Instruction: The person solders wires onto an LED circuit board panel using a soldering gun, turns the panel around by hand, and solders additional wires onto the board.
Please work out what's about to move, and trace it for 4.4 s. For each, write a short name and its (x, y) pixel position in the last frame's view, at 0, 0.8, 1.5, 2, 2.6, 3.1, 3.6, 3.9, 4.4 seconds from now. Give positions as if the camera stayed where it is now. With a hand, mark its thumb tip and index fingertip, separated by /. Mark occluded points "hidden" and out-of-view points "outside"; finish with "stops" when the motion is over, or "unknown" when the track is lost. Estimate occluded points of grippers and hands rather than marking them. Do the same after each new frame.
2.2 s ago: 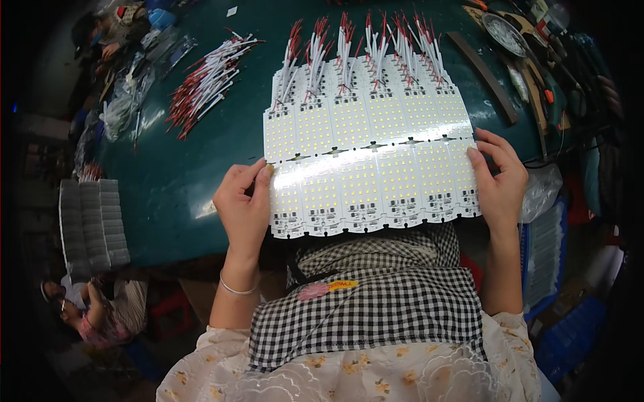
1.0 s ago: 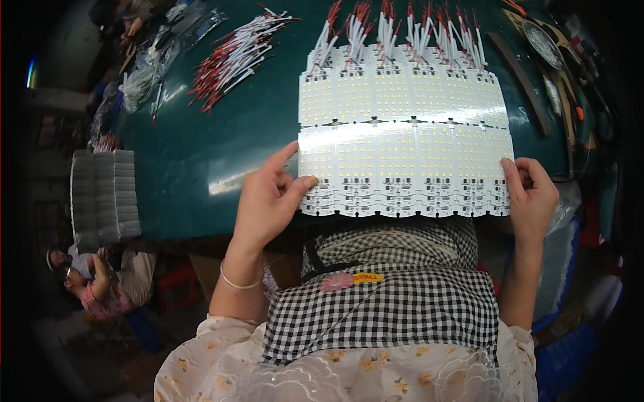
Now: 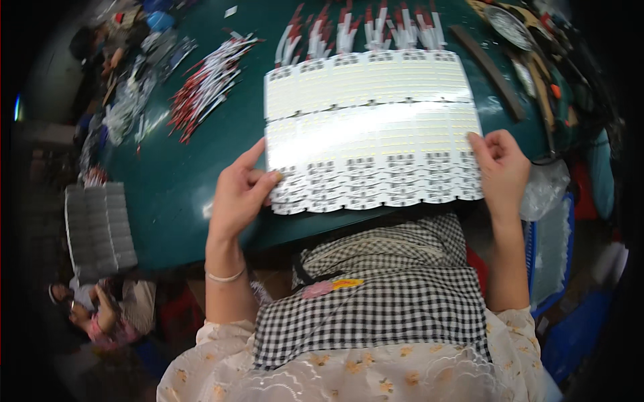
stack of white LED circuit board panels: (370, 129) (373, 109) (374, 121) (371, 122) (371, 104) (375, 108) (374, 105) (369, 86) (370, 98)
left hand: (278, 175)/(265, 140) (270, 169)/(261, 133) (282, 168)/(271, 140) (285, 168)/(274, 146) (290, 145)/(278, 122) (279, 155)/(264, 133) (281, 151)/(277, 133) (283, 135)/(273, 108) (288, 148)/(273, 123)
right hand: (472, 135)/(483, 149) (484, 116)/(486, 134) (474, 128)/(483, 142) (482, 121)/(488, 140) (472, 105)/(479, 120) (472, 109)/(479, 128) (477, 101)/(480, 120) (470, 88)/(472, 104) (463, 97)/(475, 116)

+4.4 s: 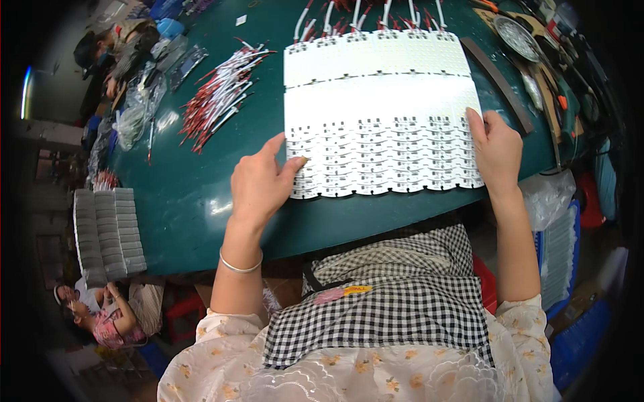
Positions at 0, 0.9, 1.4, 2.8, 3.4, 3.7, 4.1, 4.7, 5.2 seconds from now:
stack of white LED circuit board panels: (380, 113) (376, 99) (379, 106) (377, 98) (371, 88) (377, 89) (376, 89) (377, 75) (365, 99)
left hand: (299, 161)/(284, 136) (295, 150)/(286, 126) (295, 164)/(282, 139) (296, 154)/(282, 129) (282, 123)/(278, 107) (294, 127)/(284, 107) (295, 127)/(283, 111) (301, 120)/(291, 105) (286, 63)/(291, 78)
right hand: (469, 111)/(482, 129) (458, 96)/(475, 119) (466, 107)/(485, 130) (461, 94)/(476, 124) (445, 72)/(459, 100) (442, 74)/(460, 99) (449, 75)/(469, 95) (437, 63)/(422, 72) (423, 126)/(411, 123)

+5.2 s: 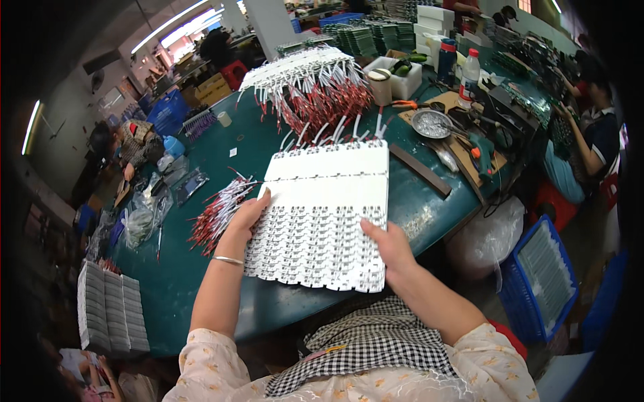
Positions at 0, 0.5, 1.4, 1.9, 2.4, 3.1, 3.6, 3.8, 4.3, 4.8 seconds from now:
stack of white LED circuit board panels: (324, 213) (334, 212) (351, 220) (357, 213) (350, 212) (344, 216) (351, 216) stops
long dark flat bar: (420, 169) (420, 169) hidden hidden (482, 189) (359, 188) (370, 173) stops
left hand: (267, 192)/(271, 203) (286, 185)/(283, 189) (310, 177)/(307, 178) (309, 182)/(300, 164) (343, 255)/(330, 223) (340, 259)/(325, 227) (271, 242)/(264, 228) (239, 234)/(226, 224) (228, 223)/(219, 220) (208, 222)/(204, 218)
right hand: (361, 222)/(356, 222) (443, 204)/(451, 184) (461, 199)/(467, 185) (470, 190)/(478, 187) (482, 207)/(482, 208) (391, 191)/(396, 177) (492, 166)/(503, 170) (493, 157)/(501, 163) (522, 150)/(513, 142) unknown

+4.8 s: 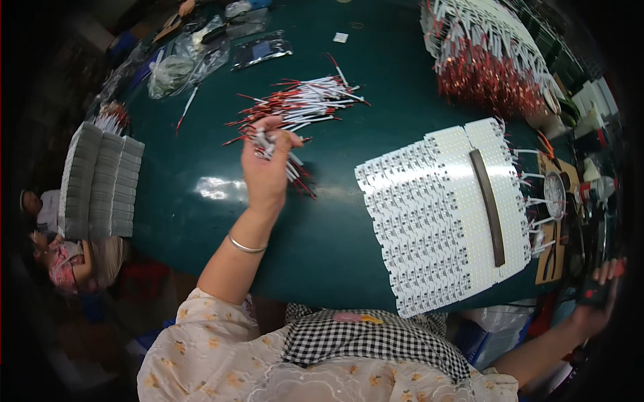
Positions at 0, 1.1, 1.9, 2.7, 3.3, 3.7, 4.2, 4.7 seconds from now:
green soldering gun: hidden (397, 144) (393, 162) (378, 148) (379, 149) (393, 152) (414, 180) (408, 163)
handful of red and white wires: (282, 159) (328, 198) stops
left hand: (286, 130)/(280, 118) (338, 194)/(357, 181) (346, 199)/(358, 180) (345, 199)/(358, 181) (345, 199)/(357, 180) (342, 197)/(357, 179) (344, 202)/(358, 185) (347, 199)/(360, 185)

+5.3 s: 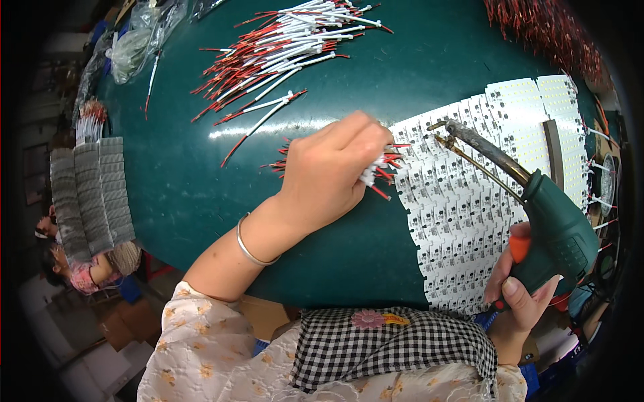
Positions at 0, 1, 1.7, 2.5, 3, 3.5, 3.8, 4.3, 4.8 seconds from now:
green soldering gun: (553, 223) (527, 218) (545, 214) (529, 235) (514, 241) (573, 229) (557, 223) (545, 221) (540, 218)
handful of red and white wires: (340, 164) (339, 163) (341, 165) (339, 161) (341, 166) (343, 168) (345, 156) (353, 162) (352, 164)
left hand: (363, 149)/(388, 135) (357, 156)/(394, 144) (360, 159)/(393, 144) (353, 157)/(392, 150) (366, 163)/(394, 152) (369, 160)/(396, 146) (366, 146)/(389, 120) (375, 149)/(399, 138) (373, 151)/(404, 139)
right hand: (509, 274)/(519, 222) (478, 267)/(498, 218) (495, 263)/(510, 219) (478, 278)/(496, 238) (464, 283)/(487, 243) (523, 283)/(533, 229) (507, 276)/(523, 221) (494, 274)/(511, 221) (489, 272)/(506, 220)

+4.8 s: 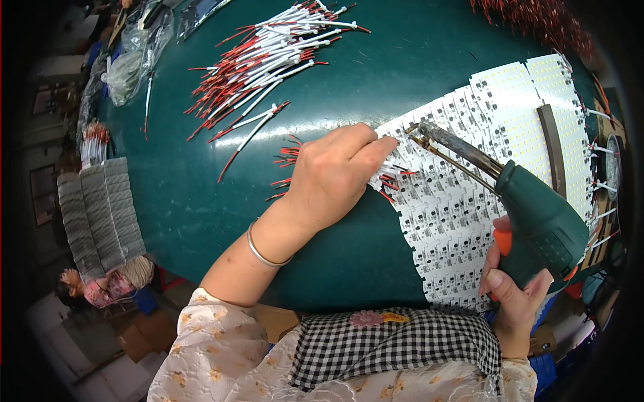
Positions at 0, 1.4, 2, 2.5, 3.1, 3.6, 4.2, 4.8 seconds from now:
green soldering gun: (540, 213) (545, 225) (523, 234) (524, 239) (597, 226) (569, 222) (558, 216) (554, 212)
handful of red and white wires: (340, 171) (339, 171) (341, 177) (343, 180) (336, 170) (348, 160) (348, 168) (346, 167)
left hand: (362, 156)/(390, 142) (371, 163)/(392, 145) (375, 170)/(394, 147) (370, 171)/(395, 146) (371, 153)/(386, 134) (372, 141)/(400, 122) (371, 151)/(403, 137) (370, 151)/(400, 135)
right hand: (486, 274)/(504, 217) (492, 276)/(508, 228) (471, 282)/(493, 237) (473, 286)/(491, 247) (542, 292)/(555, 223) (523, 273)/(536, 218) (510, 268)/(527, 212) (504, 268)/(521, 215)

